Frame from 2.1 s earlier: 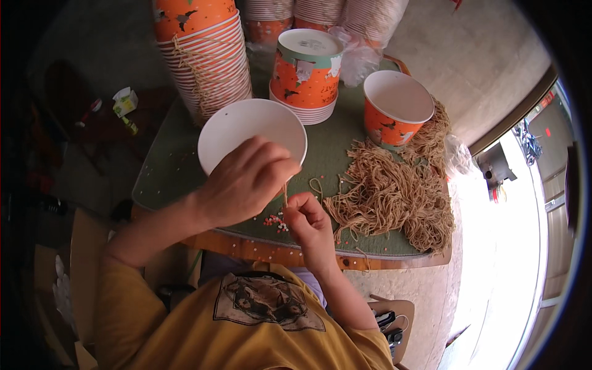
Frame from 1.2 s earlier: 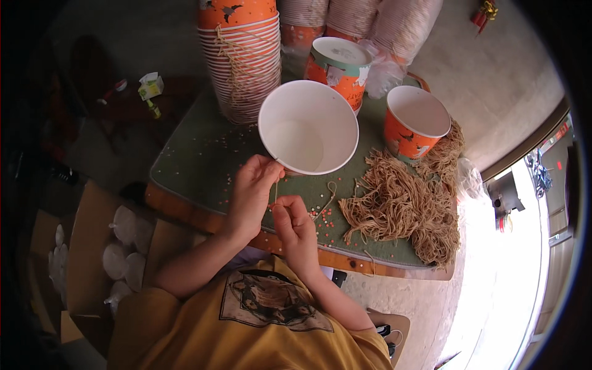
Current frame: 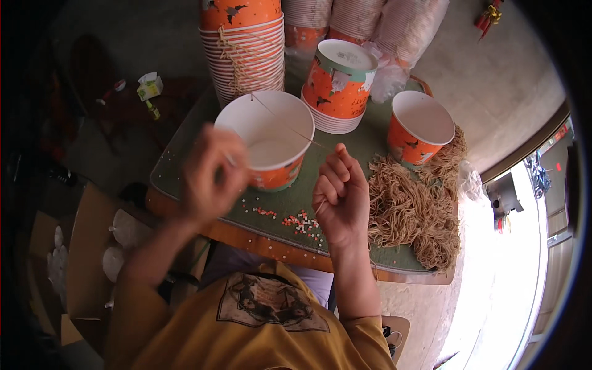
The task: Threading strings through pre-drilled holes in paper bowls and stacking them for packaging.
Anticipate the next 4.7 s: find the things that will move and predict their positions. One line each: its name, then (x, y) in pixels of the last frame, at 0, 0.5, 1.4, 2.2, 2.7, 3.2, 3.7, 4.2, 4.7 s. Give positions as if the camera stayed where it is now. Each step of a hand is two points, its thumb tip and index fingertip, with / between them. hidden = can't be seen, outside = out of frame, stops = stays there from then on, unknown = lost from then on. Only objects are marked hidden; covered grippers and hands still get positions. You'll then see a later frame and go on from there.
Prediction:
orange paper bowl with white inside: (266, 142) (266, 142) (267, 141) (266, 140) (258, 139) (260, 137) (261, 138) (257, 141) (254, 143)
tan twine string: (310, 141) (322, 145) (307, 143) (307, 142) (303, 141) (300, 147) stops
left hand: (246, 167)/(240, 152) (296, 224)/(291, 226) (262, 179)/(265, 168) (274, 173)/(277, 173) (278, 163)/(272, 165) (274, 195)/(274, 184) (271, 196)/(275, 184) (272, 182)/(275, 169) (277, 168)/(276, 172)
right hand: (348, 152)/(342, 146) (357, 165)/(350, 162) (280, 196)/(290, 199) (281, 183)/(289, 187) (279, 185)/(283, 186) (290, 195)/(288, 196) (282, 199)/(288, 197) (285, 181)/(295, 184) (280, 178)/(290, 180)

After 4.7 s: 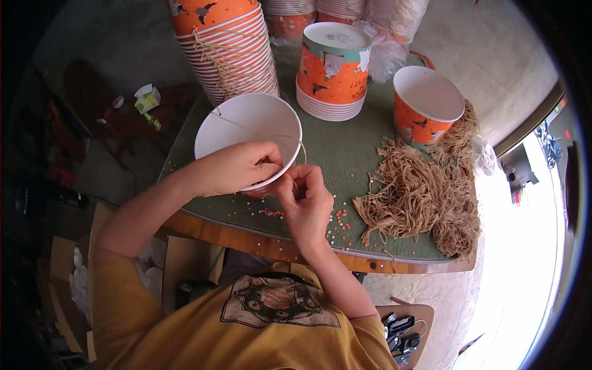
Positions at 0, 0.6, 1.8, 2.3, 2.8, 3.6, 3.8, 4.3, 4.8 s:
tan twine string: (298, 141) (294, 137) (282, 141) (283, 140) (315, 157) (294, 155) (293, 155) (287, 150) (281, 151)
left hand: (277, 167)/(277, 171) (276, 165)/(275, 170) (263, 140)/(259, 139) (281, 167)/(283, 134) (306, 180)/(300, 172) (289, 173)/(277, 172) (290, 170)/(276, 168) (276, 177)/(269, 176) (266, 182)/(272, 165)
right hand: (282, 177)/(293, 177) (282, 177)/(290, 178) (306, 157)/(305, 151) (292, 154)/(288, 145) (322, 166)/(329, 145) (294, 183)/(302, 179) (292, 180)/(299, 175) (287, 180)/(287, 176) (283, 181)/(292, 185)

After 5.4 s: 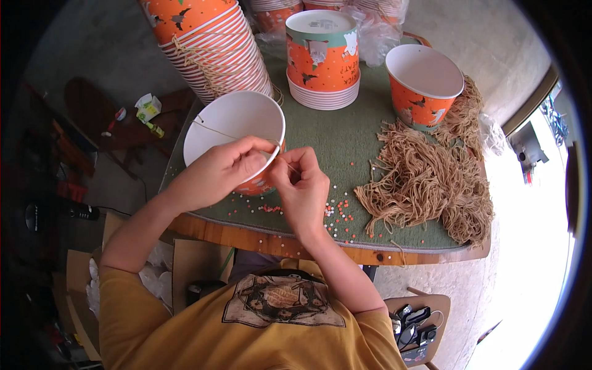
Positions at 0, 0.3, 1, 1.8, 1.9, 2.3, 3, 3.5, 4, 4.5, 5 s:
orange paper bowl with white inside: (235, 142) (233, 142) (230, 141) (222, 142) (227, 147) (234, 150) (240, 148) stops
tan twine string: (274, 142) (278, 141) (267, 133) (274, 139) (216, 129) (284, 147) (241, 128) (286, 143) (286, 158) (285, 158) (287, 151)
left hand: (261, 169)/(273, 151) (268, 152)/(266, 155) (268, 148)/(271, 130) (274, 137)/(279, 138) (281, 143)/(286, 142) (291, 152)/(301, 158) (287, 147)/(296, 152) (278, 154)/(286, 150) (278, 163)/(281, 150) (279, 166)/(282, 156) (281, 168)/(280, 167)
right hand: (276, 162)/(285, 164) (277, 161)/(285, 161) (271, 142)/(271, 146) (287, 150)/(285, 138) (283, 146)/(279, 135) (281, 132)/(277, 127) (289, 171)/(291, 159) (299, 164)/(297, 156) (291, 167)/(296, 162) stops

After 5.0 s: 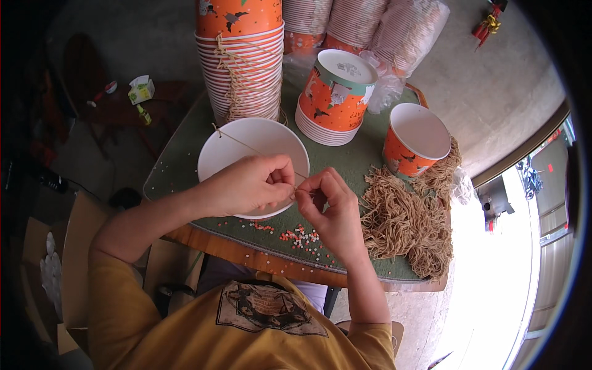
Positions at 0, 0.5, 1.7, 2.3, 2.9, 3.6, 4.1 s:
left hand: (289, 194)/(287, 193) (285, 196)/(286, 188) (290, 191)/(287, 184) (291, 192)/(286, 186) (283, 194)/(291, 178) (286, 191)/(284, 184) (290, 191)/(289, 173)

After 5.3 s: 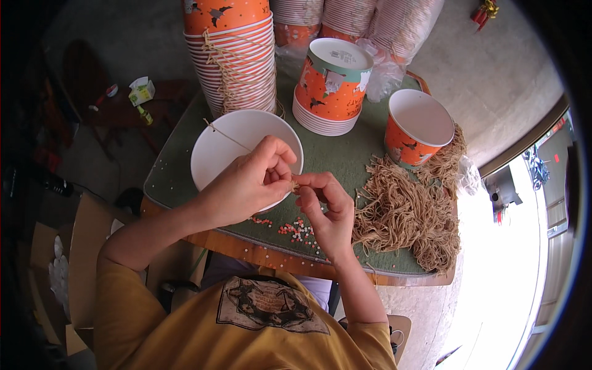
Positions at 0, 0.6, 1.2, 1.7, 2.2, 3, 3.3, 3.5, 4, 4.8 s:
orange paper bowl with white inside: (247, 161) (248, 161) (244, 160) (242, 160) (255, 152) (264, 146) (262, 146) (261, 149) (238, 148) outside
tan twine string: (294, 183) (293, 180) (287, 183) (282, 184) (280, 179) (274, 175) (274, 166) (274, 170) (237, 186) hidden
left hand: (286, 186)/(289, 164) (286, 190)/(295, 164) (271, 181)/(281, 163) (263, 178)/(267, 168) (263, 206)/(270, 199) (252, 188)/(259, 185) (242, 185)/(249, 183) (244, 194)/(251, 198) (200, 197)/(184, 143) outside
right hand: (301, 191)/(299, 181) (296, 191)/(298, 188) (297, 197)/(301, 195) (287, 216)/(290, 208) (275, 235)/(269, 222) (268, 241)/(262, 231) (267, 246)/(252, 235) (267, 249)/(255, 244) (305, 135)/(309, 134) outside

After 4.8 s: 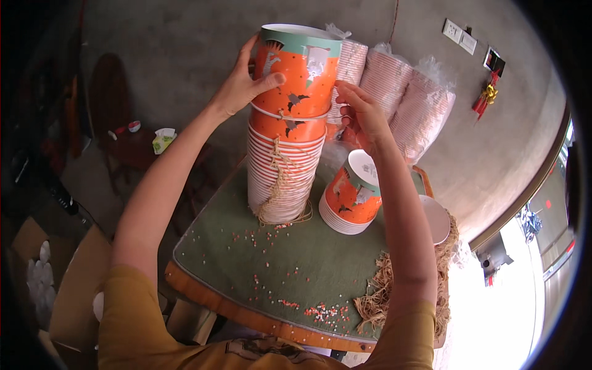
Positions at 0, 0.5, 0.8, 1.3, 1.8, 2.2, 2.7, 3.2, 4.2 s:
orange paper bowl with white inside: (296, 72) (297, 108) stops
orange paper bowl with white inside: (433, 222) (433, 222) (396, 240) (348, 247) (348, 249) (343, 246) (343, 246) (354, 247) (342, 251)
tan twine string: hidden hidden hidden hidden (357, 296) (353, 322) (326, 287) (334, 281) (341, 275)
left hand: (287, 79)/(258, 37) (319, 189)/(330, 175) (377, 249)/(391, 239) (329, 271)/(343, 262) (312, 268)/(337, 252) (270, 308)/(267, 295) (294, 213)/(303, 208) (322, 253)/(332, 247) (315, 262)/(338, 251)
right hand: (342, 87)/(333, 84) (409, 222)/(416, 214) (395, 257)/(398, 249) (379, 283)/(378, 280) (353, 286)/(356, 284) (276, 303)/(268, 310) (328, 296)/(328, 296) (335, 287)/(335, 289) (339, 282)/(343, 283)

